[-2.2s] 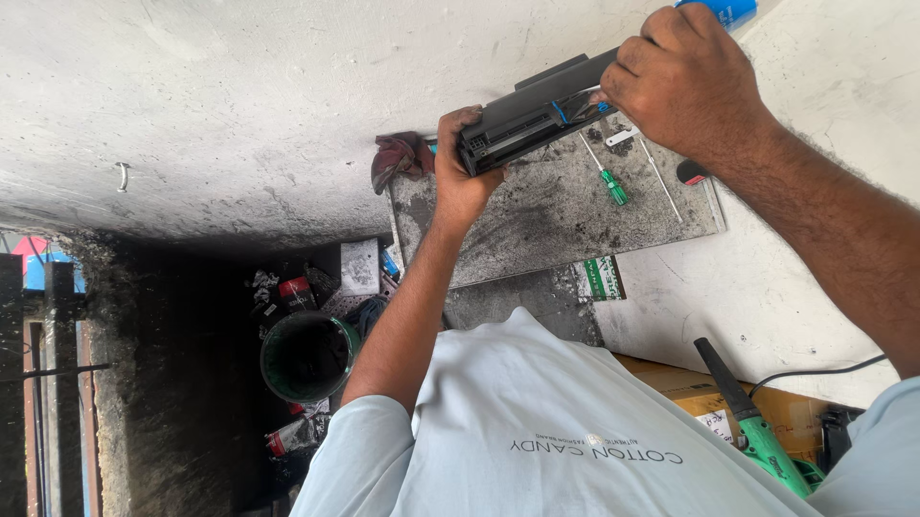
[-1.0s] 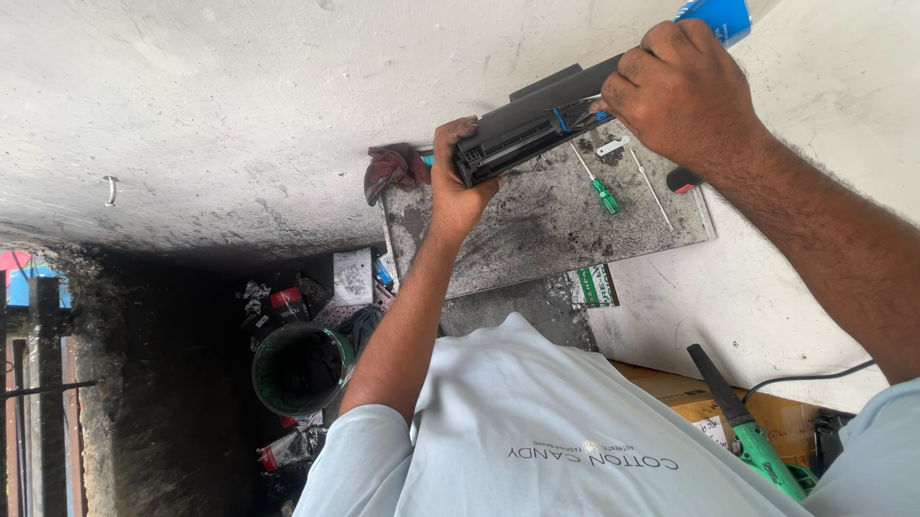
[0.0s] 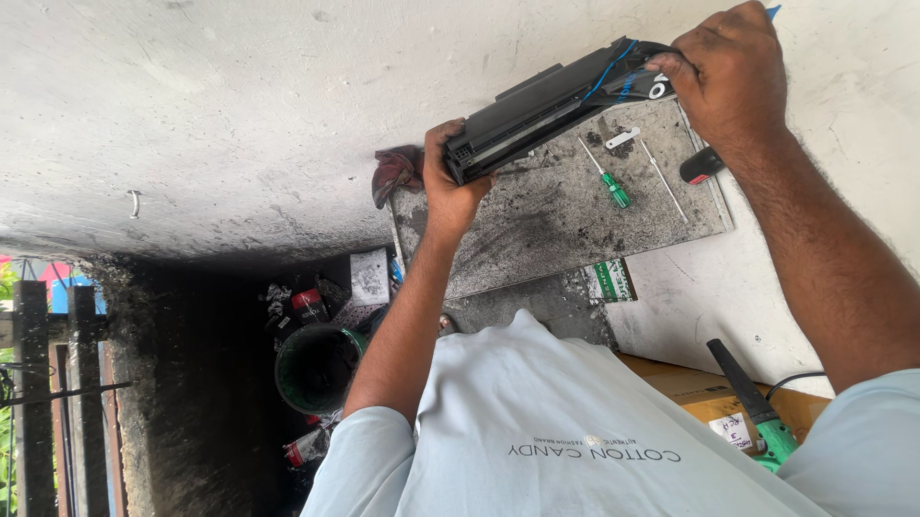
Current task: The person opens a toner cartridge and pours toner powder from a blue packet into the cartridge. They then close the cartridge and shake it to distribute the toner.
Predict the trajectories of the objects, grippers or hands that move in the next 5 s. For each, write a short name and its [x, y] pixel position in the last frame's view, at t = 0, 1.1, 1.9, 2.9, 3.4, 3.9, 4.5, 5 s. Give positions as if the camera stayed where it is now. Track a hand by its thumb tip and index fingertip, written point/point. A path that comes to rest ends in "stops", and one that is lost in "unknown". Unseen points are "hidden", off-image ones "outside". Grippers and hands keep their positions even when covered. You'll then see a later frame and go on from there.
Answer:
black toner cartridge: [540, 111] [538, 113] [537, 111] [534, 109] [533, 106] [534, 108] [517, 130] [515, 131]
blue and black toner packet: [661, 75] [636, 76] [628, 77] [658, 64] [674, 62] [638, 121] [591, 172] [587, 174]
left hand: [494, 174]/[462, 127] [496, 170]/[464, 126] [497, 172]/[464, 125] [488, 171]/[457, 123] [488, 169]/[455, 120] [488, 175]/[453, 128] [481, 198]/[440, 156] [477, 196]/[437, 152]
right hand: [664, 76]/[680, 69] [613, 86]/[634, 65] [613, 65]/[619, 60] [646, 67]/[674, 53] [694, 56]/[706, 60] [668, 106]/[658, 115] [614, 181]/[611, 182] [596, 187]/[598, 182]

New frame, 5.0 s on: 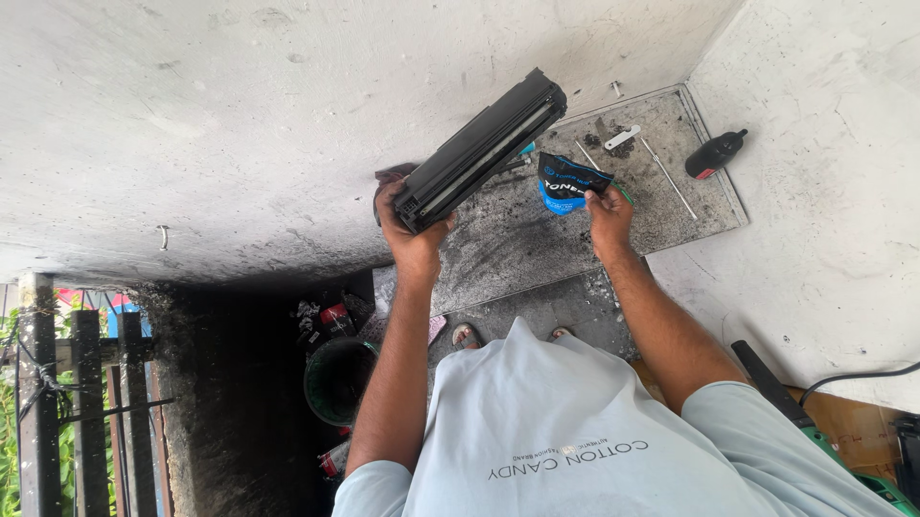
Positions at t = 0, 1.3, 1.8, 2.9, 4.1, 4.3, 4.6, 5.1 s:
black toner cartridge: [479, 152] [496, 139] [498, 133] [492, 142] [449, 147] [445, 152] [424, 155] [421, 161]
blue and black toner packet: [569, 182] [543, 205] stops
left hand: [449, 218]/[403, 181] [454, 202]/[416, 160] [452, 197]/[417, 151] [452, 201]/[417, 157] [442, 208]/[386, 164] [440, 211]/[388, 167] [431, 214]/[376, 168] [429, 217]/[377, 171]
right hand: [586, 192]/[588, 187] [518, 175]/[538, 156] [494, 188]/[516, 167] [536, 166]/[561, 141] [511, 178]/[535, 157] [499, 186]/[522, 160] [495, 190]/[515, 161] [481, 200]/[501, 173]

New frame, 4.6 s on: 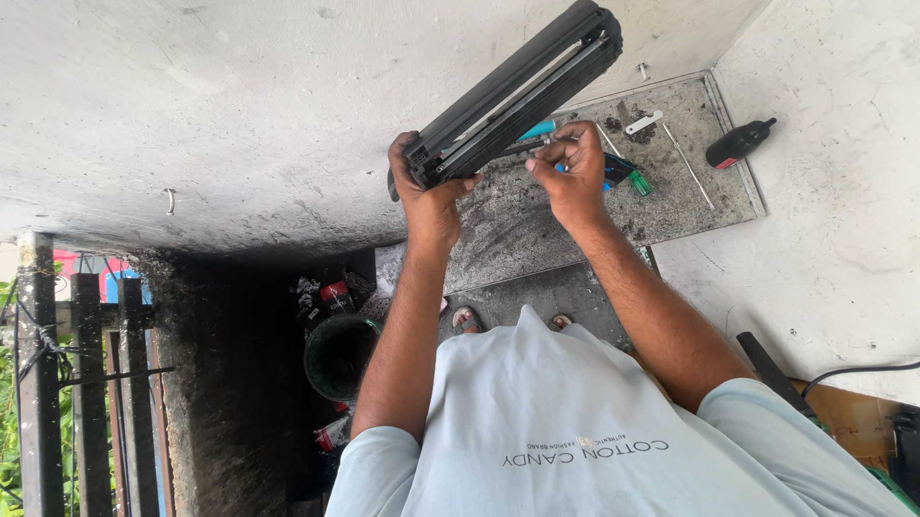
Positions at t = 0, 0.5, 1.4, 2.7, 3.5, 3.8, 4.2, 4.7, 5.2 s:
black toner cartridge: [513, 96] [506, 104] [499, 168] [555, 176] [585, 141] [609, 120] stops
blue and black toner packet: [614, 169] [614, 169] [614, 169] [709, 108] [697, 121] [732, 78] [725, 65] [736, 43] [731, 73]
left hand: [470, 181]/[416, 130] [467, 184]/[417, 134] [460, 243]/[429, 203] [490, 261]/[463, 215] [509, 227]/[492, 182] [577, 175]/[571, 160] [574, 159]/[571, 159] [566, 147]/[560, 146] [580, 170]/[571, 165]
right hand: [533, 162]/[557, 133] [517, 171]/[541, 144] [663, 204]/[694, 196] [667, 173]/[665, 173] [655, 181]/[654, 179] [647, 171]/[644, 173] [630, 166]/[630, 166] [644, 172]/[641, 157] [639, 177]/[630, 174]

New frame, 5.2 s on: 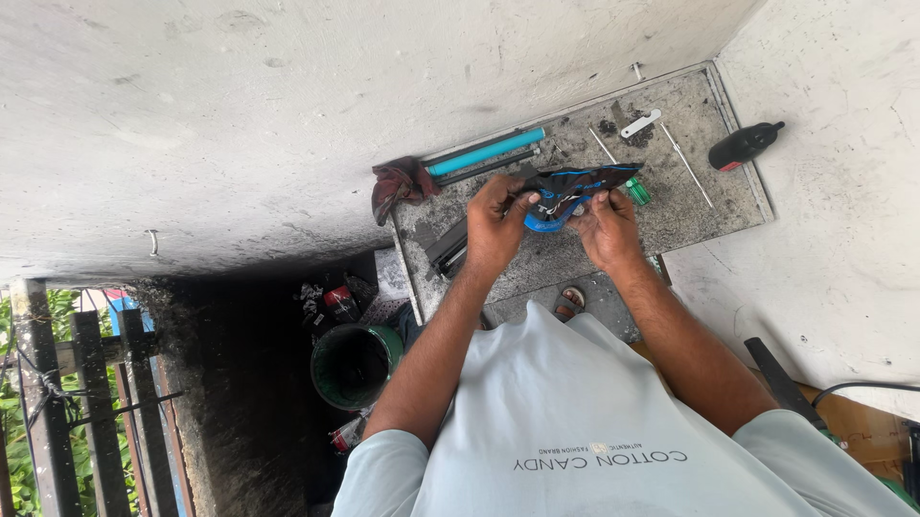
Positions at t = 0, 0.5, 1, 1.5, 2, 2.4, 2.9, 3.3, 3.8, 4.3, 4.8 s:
black toner cartridge: [457, 241] [457, 241] [457, 241] [457, 241] [479, 221] [480, 227] [485, 226] [484, 212] [483, 216] [468, 221] [466, 222]
blue and black toner packet: [569, 192] [568, 200] [568, 198] [578, 196] [636, 206] [615, 208] [604, 207] [599, 194] [583, 177] [573, 170] [573, 170]
left hand: [536, 195]/[526, 190] [526, 204]/[519, 207] [534, 205]/[532, 205] [533, 216]/[527, 198] [468, 277]/[451, 231] [467, 278]/[457, 228] [463, 276]/[463, 221] [430, 232]/[463, 188] [426, 208]/[474, 174] stops
right hand: [602, 193]/[593, 191] [606, 188]/[596, 188] [593, 196]/[585, 200] [610, 192]/[604, 194] [667, 203]/[662, 203] [648, 200]/[644, 204] [635, 201]/[629, 204] [629, 185]/[622, 186] [611, 167]/[611, 165] [599, 158]/[599, 154] [590, 159]/[594, 151]

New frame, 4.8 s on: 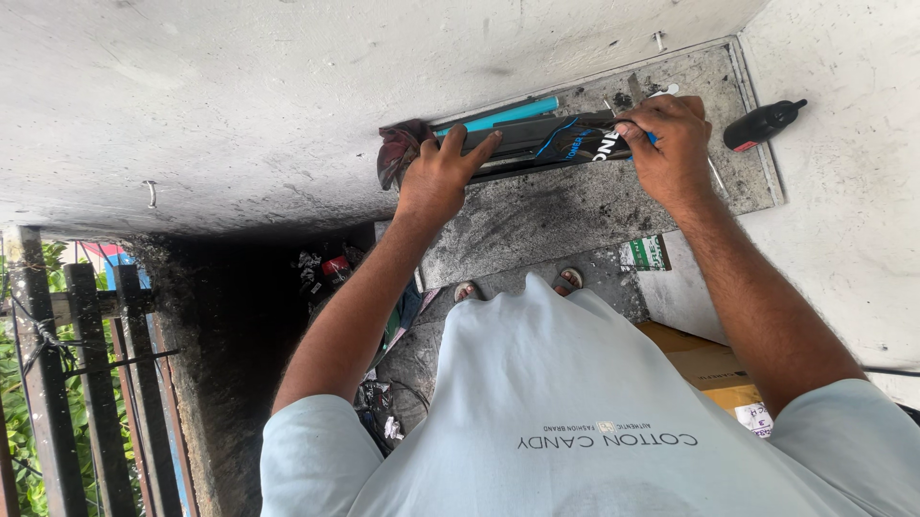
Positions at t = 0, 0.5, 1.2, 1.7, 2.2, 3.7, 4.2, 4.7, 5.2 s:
black toner cartridge: [517, 146] [518, 147] [516, 141] [514, 141] [514, 141] [516, 131] stops
blue and black toner packet: [597, 141] [595, 141] [594, 138] [595, 135] [598, 133] [607, 120] stops
right hand: [617, 128]/[621, 120] [610, 127]/[616, 118] [611, 128]/[612, 118] [608, 125]/[614, 113] [608, 119]/[616, 110] [619, 105]/[625, 99] [619, 103]/[628, 97] stops

